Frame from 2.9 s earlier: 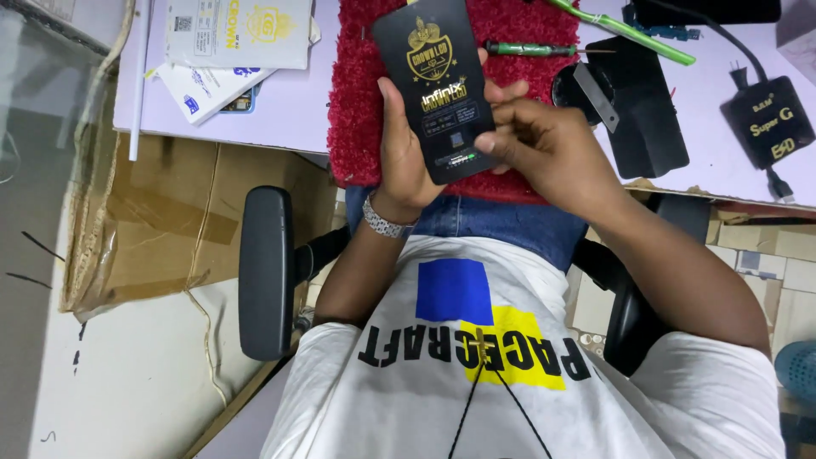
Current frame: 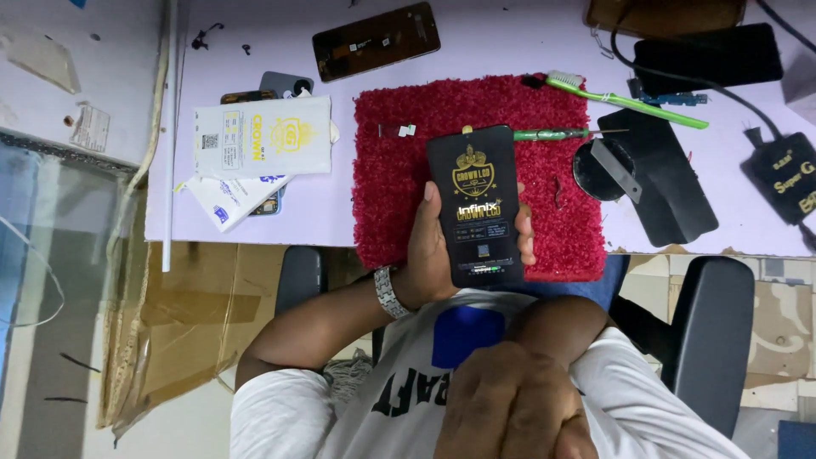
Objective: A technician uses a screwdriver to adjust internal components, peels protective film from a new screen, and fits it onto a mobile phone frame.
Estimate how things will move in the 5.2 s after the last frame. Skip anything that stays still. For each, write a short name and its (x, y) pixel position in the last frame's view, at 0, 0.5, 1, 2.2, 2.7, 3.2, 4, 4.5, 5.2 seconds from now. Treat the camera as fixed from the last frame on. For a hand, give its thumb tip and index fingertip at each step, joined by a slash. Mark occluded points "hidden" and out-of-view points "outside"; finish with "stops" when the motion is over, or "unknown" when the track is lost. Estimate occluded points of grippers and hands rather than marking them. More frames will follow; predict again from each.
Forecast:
Infinix phone with black and gold screen film: (476, 207) (480, 202) (478, 199) (475, 204) (475, 204) (475, 207) (472, 204) (472, 180) (475, 179)
left hand: (428, 187)/(519, 199) (434, 179)/(523, 190) (433, 181)/(524, 186) (424, 190)/(516, 177) (432, 189)/(518, 185) (420, 190)/(516, 196) (423, 194)/(513, 193) (482, 233)/(451, 164) (446, 183)/(454, 151)

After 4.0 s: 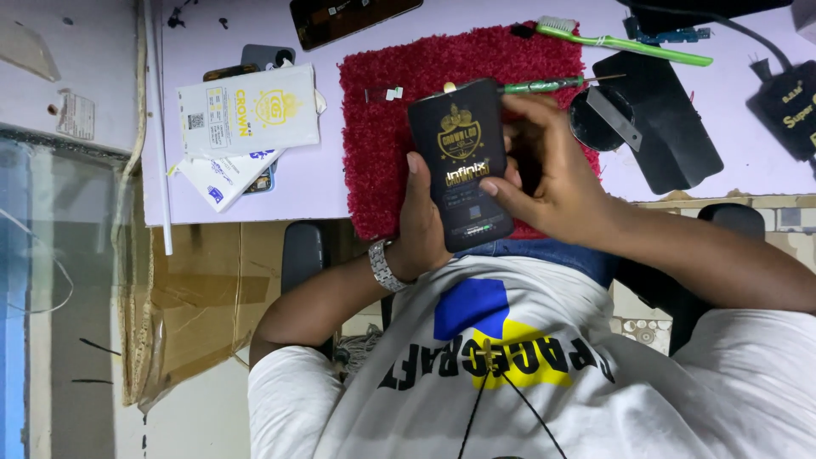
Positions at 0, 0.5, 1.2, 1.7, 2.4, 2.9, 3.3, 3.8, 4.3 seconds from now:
Infinix phone with black and gold screen film: (462, 164) (458, 139) (462, 138) (460, 140) (461, 141) (460, 142) (473, 129) (473, 128) (463, 141)
left hand: (409, 158)/(503, 149) (469, 191)/(436, 124) (431, 144)/(440, 110) (429, 139)/(438, 108) (431, 142)/(439, 110) (429, 147)/(440, 116) (446, 165)/(436, 95) (472, 191)/(439, 102) (442, 165)/(441, 121)
right hand: (485, 180)/(505, 110) (471, 224)/(473, 172) (491, 203)/(469, 158) (505, 187)/(472, 163) (482, 208)/(473, 151) (483, 208)/(473, 149) (492, 197)/(484, 141) (497, 199)/(487, 144) (488, 208)/(477, 151)

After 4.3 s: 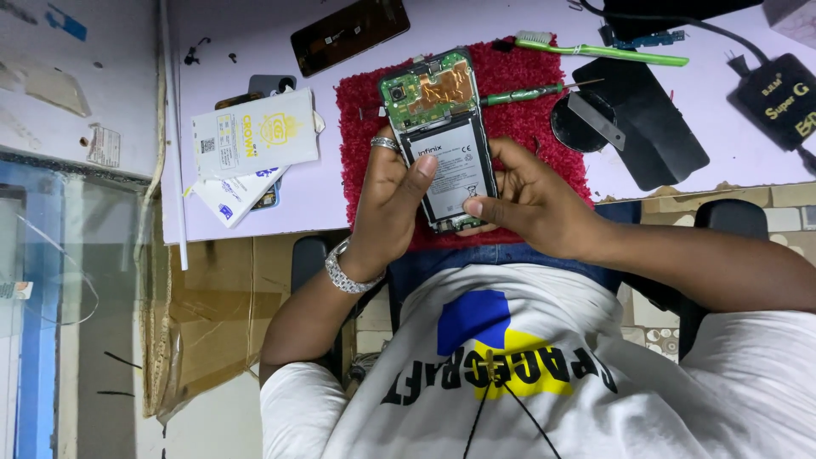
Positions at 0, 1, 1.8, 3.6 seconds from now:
Infinix phone with black and gold screen film: (441, 140) (459, 115) (424, 136) (412, 150)
left hand: (421, 162)/(419, 123) (482, 207)/(450, 129) (372, 159)/(455, 124) (363, 156)/(437, 131)
right hand: (470, 202)/(456, 150) (483, 173)/(487, 125) (441, 215)/(435, 163) outside/(535, 29)

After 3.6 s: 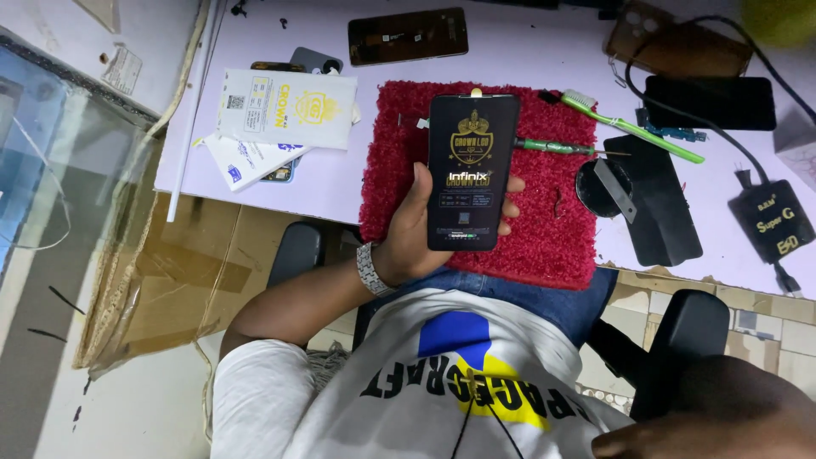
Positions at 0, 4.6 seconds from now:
right hand: (695, 55)/(658, 105) outside

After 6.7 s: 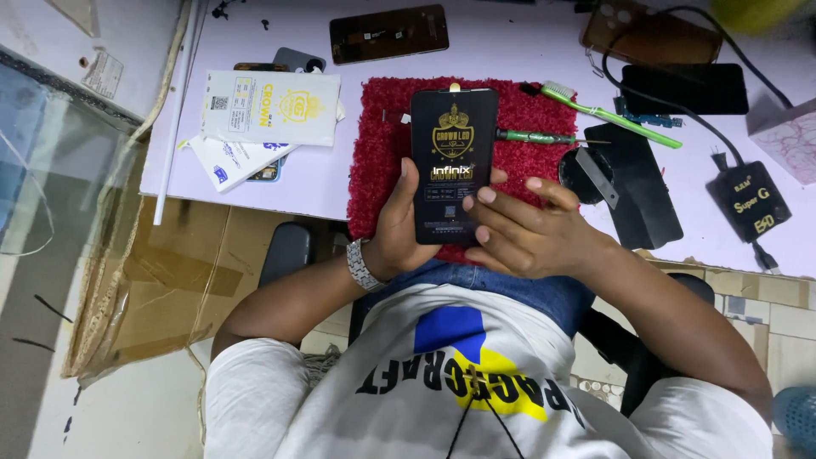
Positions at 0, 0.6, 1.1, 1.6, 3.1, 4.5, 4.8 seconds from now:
right hand: (459, 252)/(473, 230) (465, 279)/(464, 224) (465, 284)/(466, 221) (464, 276)/(473, 225) (474, 276)/(471, 213) stops

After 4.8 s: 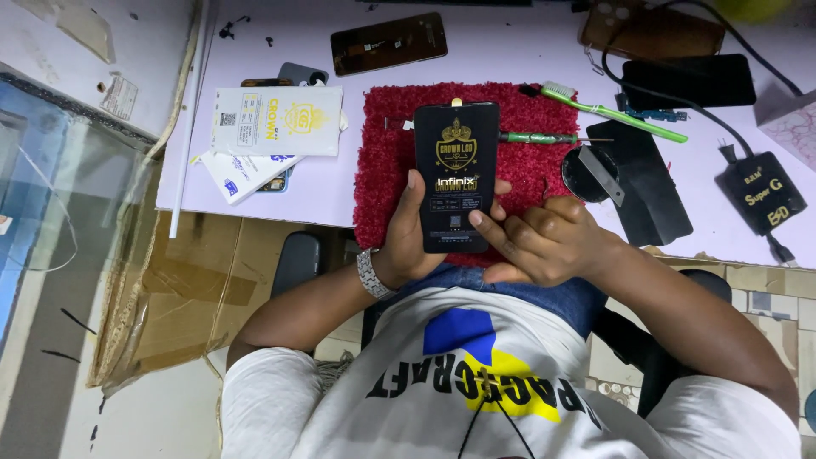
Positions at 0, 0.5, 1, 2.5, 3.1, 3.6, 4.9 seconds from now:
left hand: (411, 168)/(488, 170) (414, 170)/(487, 168) (413, 172)/(488, 169) (419, 171)/(500, 164) (417, 167)/(484, 153) (416, 166)/(480, 148) (406, 168)/(472, 145)
right hand: (480, 275)/(476, 219) (481, 276)/(478, 220) (482, 277)/(478, 222) (472, 255)/(476, 224) (467, 248)/(475, 202) (463, 256)/(478, 200) (469, 254)/(472, 206)

